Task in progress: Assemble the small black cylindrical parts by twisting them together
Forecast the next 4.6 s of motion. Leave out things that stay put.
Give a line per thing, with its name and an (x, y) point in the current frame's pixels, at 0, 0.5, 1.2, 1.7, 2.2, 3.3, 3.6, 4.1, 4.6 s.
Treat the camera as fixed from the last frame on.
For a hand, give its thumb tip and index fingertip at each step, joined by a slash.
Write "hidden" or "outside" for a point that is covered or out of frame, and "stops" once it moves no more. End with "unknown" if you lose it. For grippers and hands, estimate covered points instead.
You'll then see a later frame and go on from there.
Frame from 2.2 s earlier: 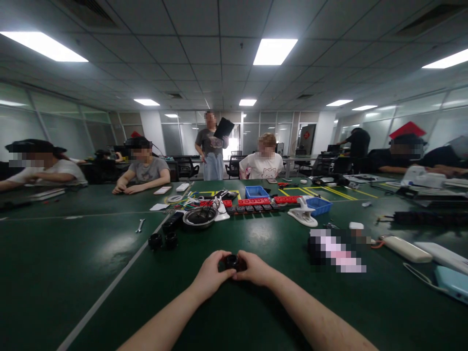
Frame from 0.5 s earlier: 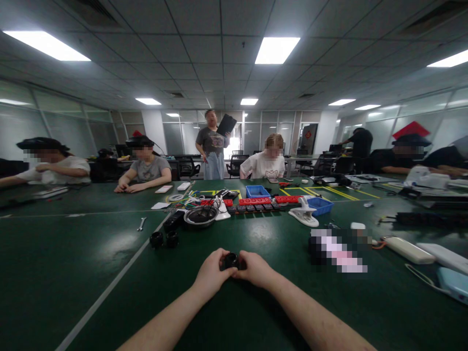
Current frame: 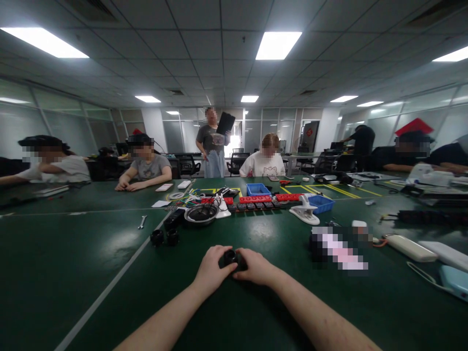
left hand: (234, 264)/(233, 249) (235, 270)/(237, 253) (234, 274)/(239, 254) (233, 270)/(235, 252) (235, 272)/(234, 257) (235, 267)/(232, 250) stops
right hand: (236, 277)/(234, 255) (236, 277)/(238, 267) (241, 280)/(232, 266) (230, 277)/(237, 261) (233, 280)/(238, 265) (231, 276)/(236, 260) (238, 276)/(237, 267) stops

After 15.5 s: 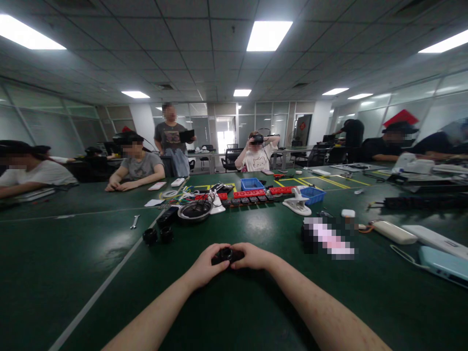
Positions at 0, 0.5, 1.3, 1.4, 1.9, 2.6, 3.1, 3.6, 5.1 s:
right hand: (233, 269)/(225, 257) (224, 267)/(233, 255) (227, 273)/(227, 255) (231, 270)/(227, 258) (222, 270)/(232, 256) (226, 267)/(232, 258) (230, 274)/(226, 256) (225, 278)/(234, 262) (227, 275)/(234, 263)

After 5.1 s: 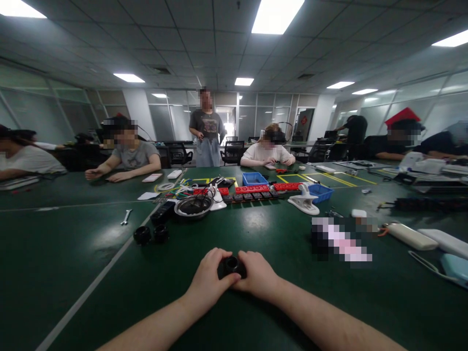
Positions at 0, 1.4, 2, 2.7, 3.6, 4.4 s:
right hand: (231, 285)/(239, 270) (231, 286)/(238, 268) (239, 285)/(237, 272) (236, 286)/(235, 270) (240, 284)/(237, 271) (241, 284)/(237, 270)

